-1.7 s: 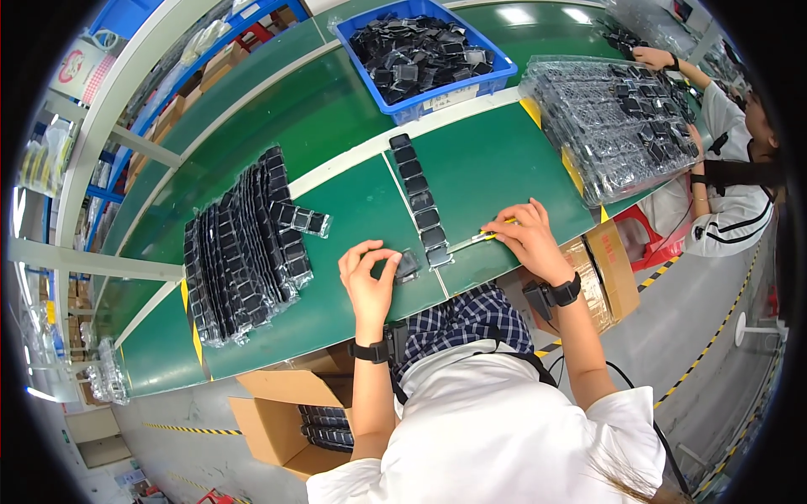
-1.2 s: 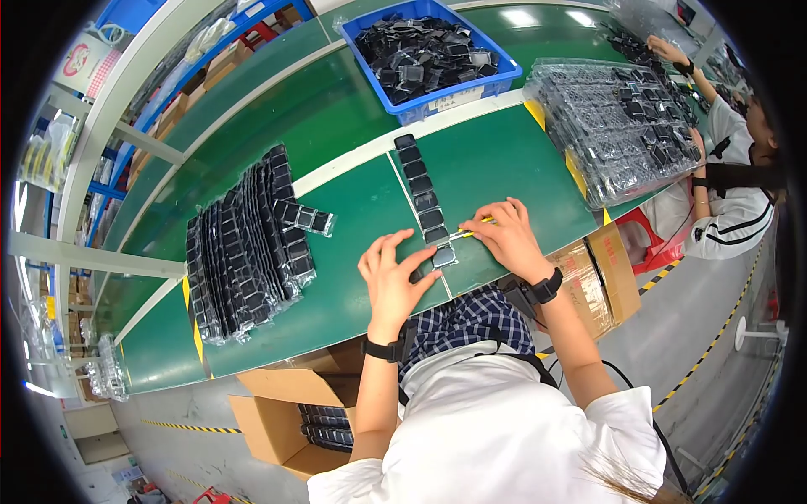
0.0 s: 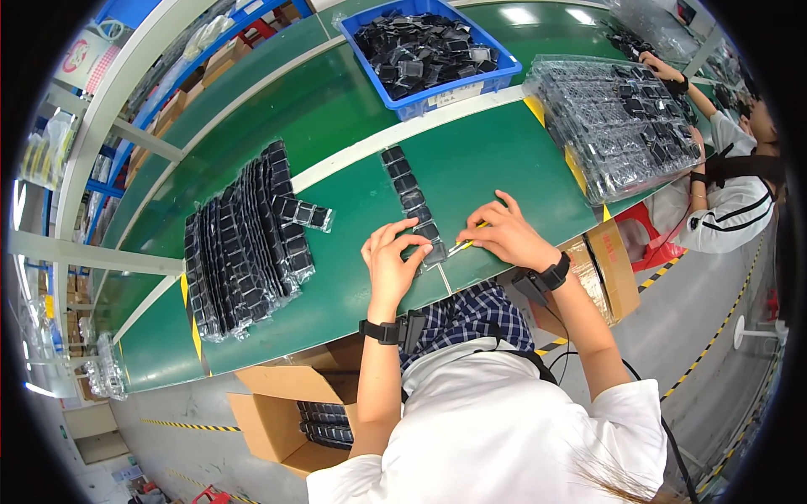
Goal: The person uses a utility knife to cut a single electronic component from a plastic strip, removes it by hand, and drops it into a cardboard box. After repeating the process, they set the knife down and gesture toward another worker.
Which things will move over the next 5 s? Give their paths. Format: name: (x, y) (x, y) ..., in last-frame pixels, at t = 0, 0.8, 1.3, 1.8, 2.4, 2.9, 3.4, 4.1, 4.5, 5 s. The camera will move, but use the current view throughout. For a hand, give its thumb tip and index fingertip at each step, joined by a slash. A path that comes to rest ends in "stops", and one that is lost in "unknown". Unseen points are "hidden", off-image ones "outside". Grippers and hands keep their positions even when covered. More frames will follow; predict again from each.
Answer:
yellow utility knife: (470, 239) (457, 227) (468, 230) (466, 235) (469, 234) (491, 228) (461, 229) (462, 227) (467, 234) (457, 229)
left hand: (429, 249)/(424, 245) (404, 268)/(396, 258) (426, 258)/(424, 247) (425, 250)/(420, 247) unknown
right hand: (477, 245)/(462, 239) (470, 229)/(457, 221) (473, 237)/(460, 230) (470, 241)/(458, 235) (476, 241)/(462, 236) (502, 230)/(488, 223) (473, 232)/(460, 223) (472, 232)/(459, 225) (470, 241)/(459, 233) (462, 234)/(449, 230)

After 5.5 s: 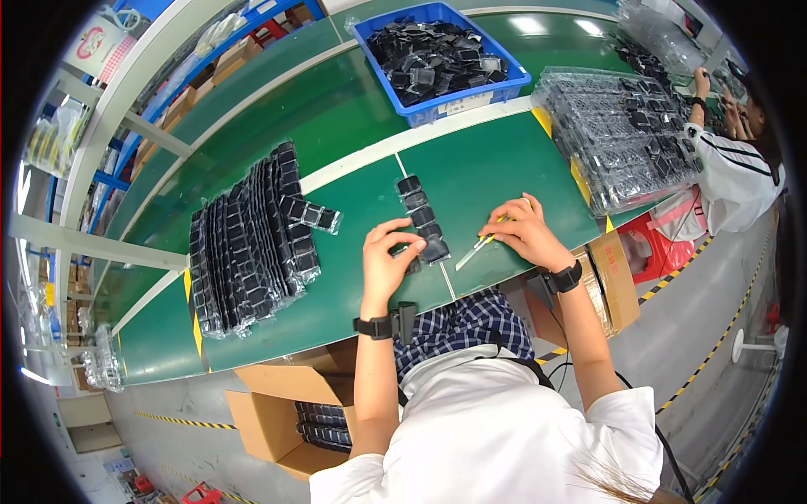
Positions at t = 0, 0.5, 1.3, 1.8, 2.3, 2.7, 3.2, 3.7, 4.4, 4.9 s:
yellow utility knife: (487, 238) (461, 225) (468, 238) (460, 235) (475, 230) (459, 226) (473, 239) (469, 240) (487, 239) (461, 230)
plastic strip of black components: (422, 218) (422, 218) (421, 226) (424, 227) (421, 225) (421, 225) (432, 235) stops
left hand: (420, 248)/(416, 243) (410, 260)/(404, 242) (427, 249)/(424, 243) (429, 251)/(426, 244) (400, 254)/(396, 249) (426, 268)/(420, 247) (429, 252)/(426, 245) unknown
right hand: (495, 239)/(483, 234) (477, 228)/(461, 219) (473, 243)/(461, 238) (466, 241)/(451, 239) (487, 233)/(472, 228) (471, 229)/(456, 223) (478, 244)/(465, 239) (474, 245)/(462, 239) (492, 243)/(479, 242) (479, 232)/(465, 223)

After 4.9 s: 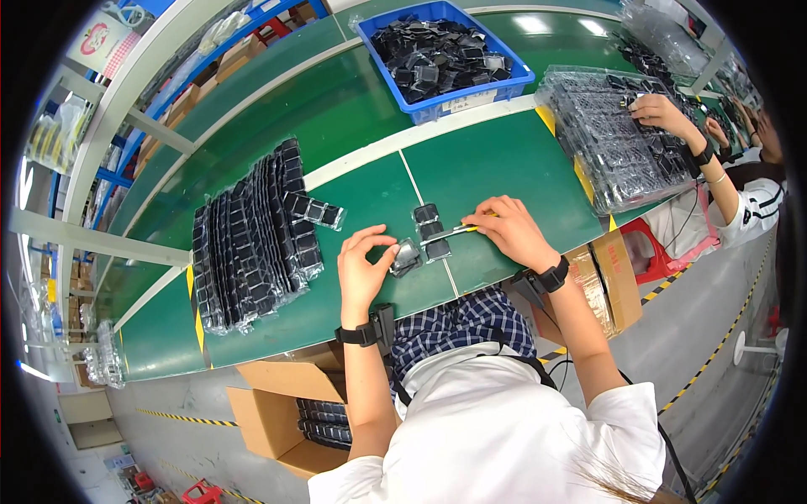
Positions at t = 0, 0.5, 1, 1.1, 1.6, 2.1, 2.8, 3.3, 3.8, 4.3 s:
yellow utility knife: (464, 228) (464, 230) (469, 239) (468, 239) (467, 238) (483, 231) (461, 225) (465, 235) (459, 233) (465, 236)
plastic strip of black components: (431, 231) (433, 230) (433, 241) (433, 241) (434, 241) (432, 240) (432, 240) (431, 246) stops
left hand: (397, 249)/(391, 242) (434, 260)/(434, 248) (428, 248)/(424, 240) (429, 248)/(424, 240) (430, 246)/(425, 240) (396, 240)/(392, 236) (424, 264)/(420, 242) (425, 243)/(422, 236) stops
right hand: (482, 230)/(468, 221) (475, 233)/(462, 226) (473, 245)/(461, 239) (472, 244)/(460, 239) (477, 240)/(461, 238) (494, 232)/(478, 227) (472, 228)/(457, 221) (473, 240)/(459, 233) (464, 240)/(451, 236) (472, 241)/(457, 237)

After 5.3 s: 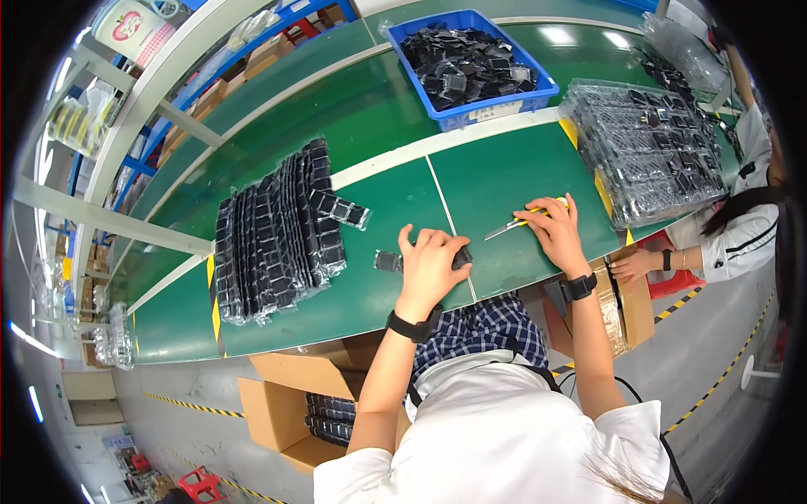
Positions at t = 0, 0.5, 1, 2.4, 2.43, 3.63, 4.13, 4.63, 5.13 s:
small stack of cut black components: (456, 258) (406, 260) (437, 265) (435, 263) (435, 264) (440, 266) (440, 270) (438, 270) (452, 167)
left hand: (464, 266)/(462, 242) (402, 257)/(382, 232) (442, 276)/(434, 250) (440, 267)/(434, 244) (439, 266)/(433, 243) (444, 270)/(440, 246) (444, 271)/(442, 249) (439, 271)/(440, 253) (459, 173)/(457, 156)
right hand: (532, 223)/(519, 214) (531, 224)/(518, 214) (527, 225)/(515, 216) (761, 229)/(764, 214) (764, 232)/(767, 218) (610, 183)/(632, 169) (607, 183)/(613, 168) (567, 200)/(570, 180) (541, 212)/(556, 189)

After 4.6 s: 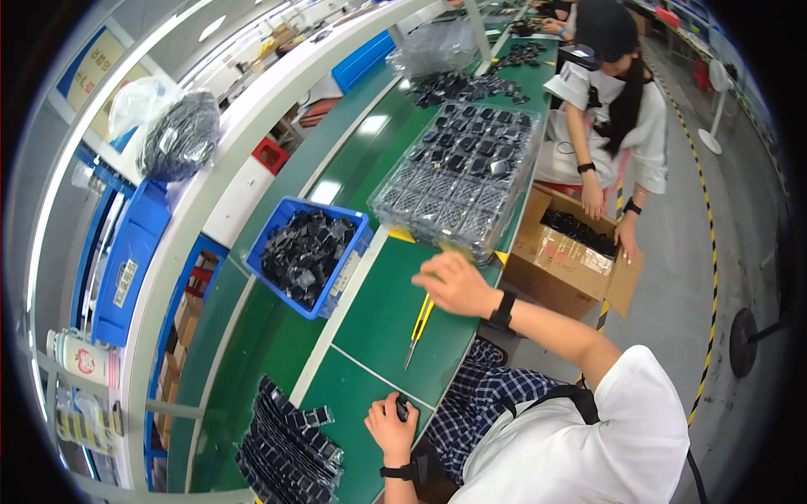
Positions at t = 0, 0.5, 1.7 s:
small stack of cut black components: (401, 408) (340, 350) hidden
left hand: (408, 405)/(396, 395) (352, 343)/(342, 334) (327, 260)/(311, 237)
right hand: (434, 288)/(420, 278) (433, 309)/(428, 284) (416, 314)/(415, 289)

